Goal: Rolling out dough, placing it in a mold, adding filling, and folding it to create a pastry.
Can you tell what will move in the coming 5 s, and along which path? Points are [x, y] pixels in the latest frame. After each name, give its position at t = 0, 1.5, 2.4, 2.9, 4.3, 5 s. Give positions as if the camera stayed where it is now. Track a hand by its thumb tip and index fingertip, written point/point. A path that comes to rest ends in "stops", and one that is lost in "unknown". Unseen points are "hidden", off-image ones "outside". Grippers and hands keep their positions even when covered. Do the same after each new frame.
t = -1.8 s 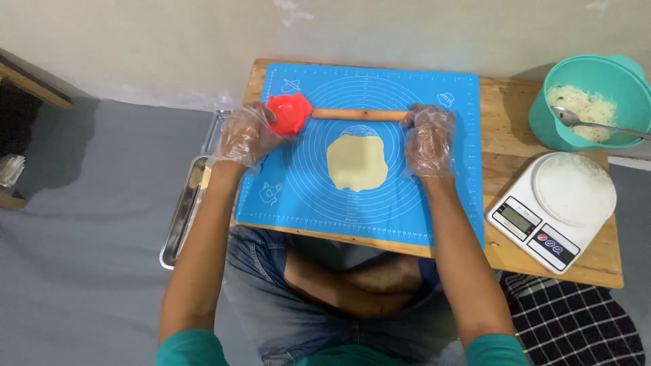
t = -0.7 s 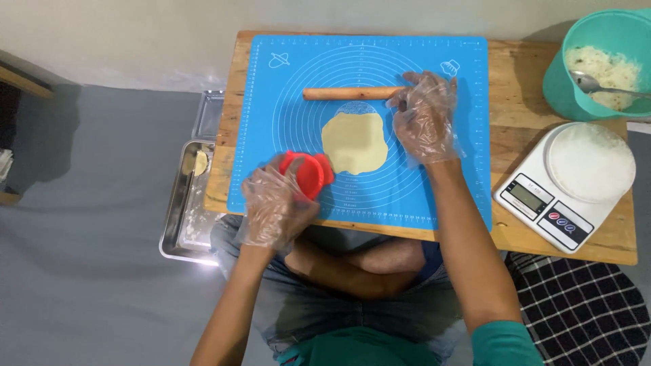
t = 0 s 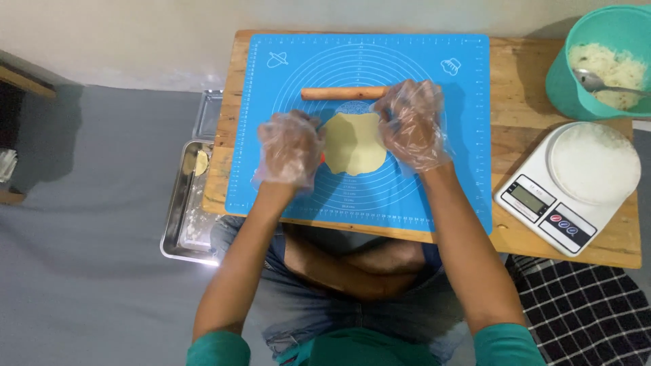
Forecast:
red plastic pastry mold: [319, 159] [284, 171] stops
flat sheet of dough: [353, 143] [371, 156] [290, 184] [293, 169] [292, 163] [328, 175]
left hand: [323, 130]/[319, 125] [358, 190]/[349, 171] [281, 182]/[274, 170] [252, 168]/[252, 164] [256, 168]/[255, 166] [286, 189]/[284, 184]
right hand: [382, 113]/[376, 115] [387, 151]/[382, 150] [295, 207]/[286, 183] [305, 154]/[304, 151] [290, 150]/[292, 139] [327, 158]/[334, 149]

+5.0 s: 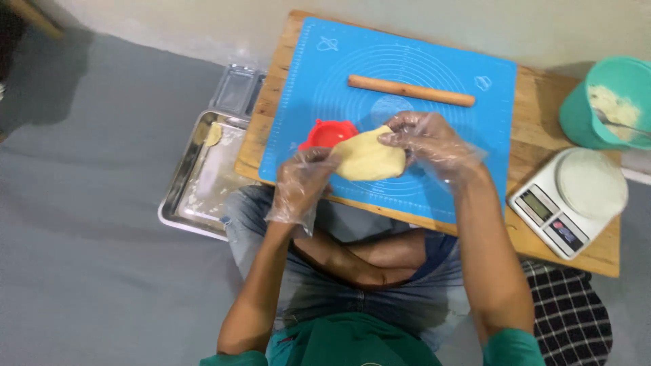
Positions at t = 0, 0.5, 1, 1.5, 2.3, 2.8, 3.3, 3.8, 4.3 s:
flat sheet of dough: [368, 157] [470, 172] [469, 175] [468, 177] [446, 153] [432, 161] [406, 135] stops
left hand: [337, 159]/[330, 156] [421, 184]/[400, 159] [444, 176]/[434, 166] [445, 177]/[442, 143] [425, 147]/[423, 138] [408, 147]/[407, 139] [389, 114]/[389, 104] [389, 109]/[380, 106] [394, 121]/[376, 107]
right hand: [384, 135]/[388, 130] [461, 166]/[452, 160] [467, 164]/[459, 158] [466, 164]/[467, 165] [457, 159]/[461, 143] [447, 156]/[443, 145] [424, 122]/[423, 111] [431, 120]/[429, 119] [394, 167]/[405, 136]

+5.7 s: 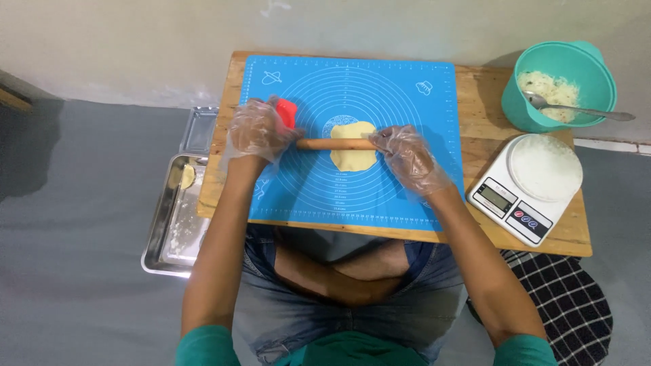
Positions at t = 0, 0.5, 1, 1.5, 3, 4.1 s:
red plastic pastry mold: [280, 115] [270, 126] stops
wooden rolling pin: [354, 144] [351, 155] [352, 160] [353, 170] [364, 155] [359, 136]
left hand: [303, 131]/[271, 99] [345, 117]/[330, 91] [344, 122]/[336, 90] [340, 141]/[336, 108] [359, 127]/[340, 103] [355, 104]/[339, 81]
right hand: [376, 148]/[369, 140] [371, 158]/[383, 175] [379, 167]/[366, 156] [376, 182]/[368, 181] [371, 130]/[384, 120] [365, 91]/[380, 87]

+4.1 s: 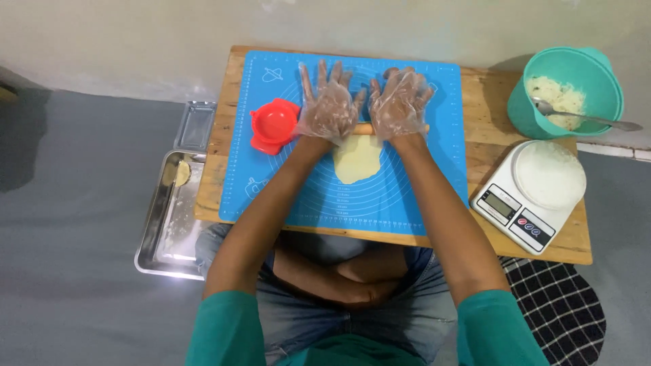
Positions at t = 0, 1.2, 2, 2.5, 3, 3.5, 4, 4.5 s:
wooden rolling pin: [364, 129] [350, 100] [368, 144] [365, 157] [363, 146] [348, 151] [338, 150] [324, 151]
left hand: [362, 95]/[346, 71] [322, 50]/[314, 49] [396, 78]/[389, 69] [406, 87]/[378, 55] [398, 80]/[373, 47] [379, 86]/[359, 56] [361, 88]/[342, 57] [344, 93]/[327, 58]
right hand: [373, 82]/[388, 78] [382, 99]/[370, 84] [382, 173]/[382, 152] [356, 187]/[374, 157] [330, 192]/[366, 154] [308, 200]/[345, 164] [292, 208]/[328, 172] [316, 205]/[321, 174]

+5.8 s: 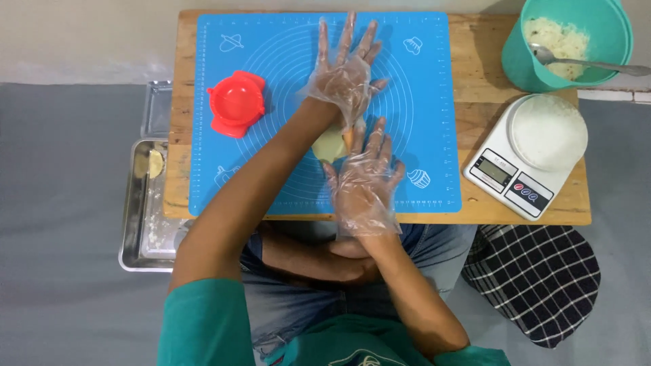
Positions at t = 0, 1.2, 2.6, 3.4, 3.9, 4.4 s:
wooden rolling pin: [349, 135] [386, 127] [327, 130] [315, 106] [298, 98] [283, 85]
left hand: [389, 78]/[383, 35] [316, 64]/[303, 73] [302, 133]/[283, 106] [311, 89]/[272, 57] [295, 68]/[260, 31] [270, 98]/[268, 81]
right hand: [326, 160]/[364, 125] [387, 142]/[424, 128] [357, 118]/[337, 109] [296, 61]/[298, 45] [280, 51]/[272, 32] [285, 41]/[275, 29]

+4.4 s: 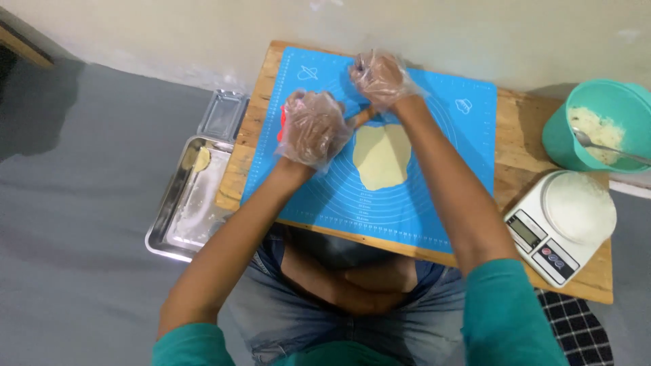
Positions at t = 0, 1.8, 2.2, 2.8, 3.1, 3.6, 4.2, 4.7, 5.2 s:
wooden rolling pin: [359, 119] [364, 138] [389, 157] [384, 173] [379, 173] [370, 174] [394, 172] [393, 176] [387, 188]
left hand: [351, 127]/[352, 113] [341, 143]/[329, 145] [423, 101]/[398, 46] [428, 112]/[402, 69] [423, 108]/[398, 74] [402, 109]/[385, 76] [388, 111]/[375, 81] [407, 125]/[391, 91] [401, 150]/[395, 107]
right hand: [368, 83]/[363, 73] [407, 127]/[412, 133] [402, 194]/[407, 179] [362, 205]/[397, 180] [348, 216]/[377, 189] [342, 224]/[363, 195] [425, 193]/[419, 199] [423, 200]/[413, 174] [404, 230]/[397, 198]

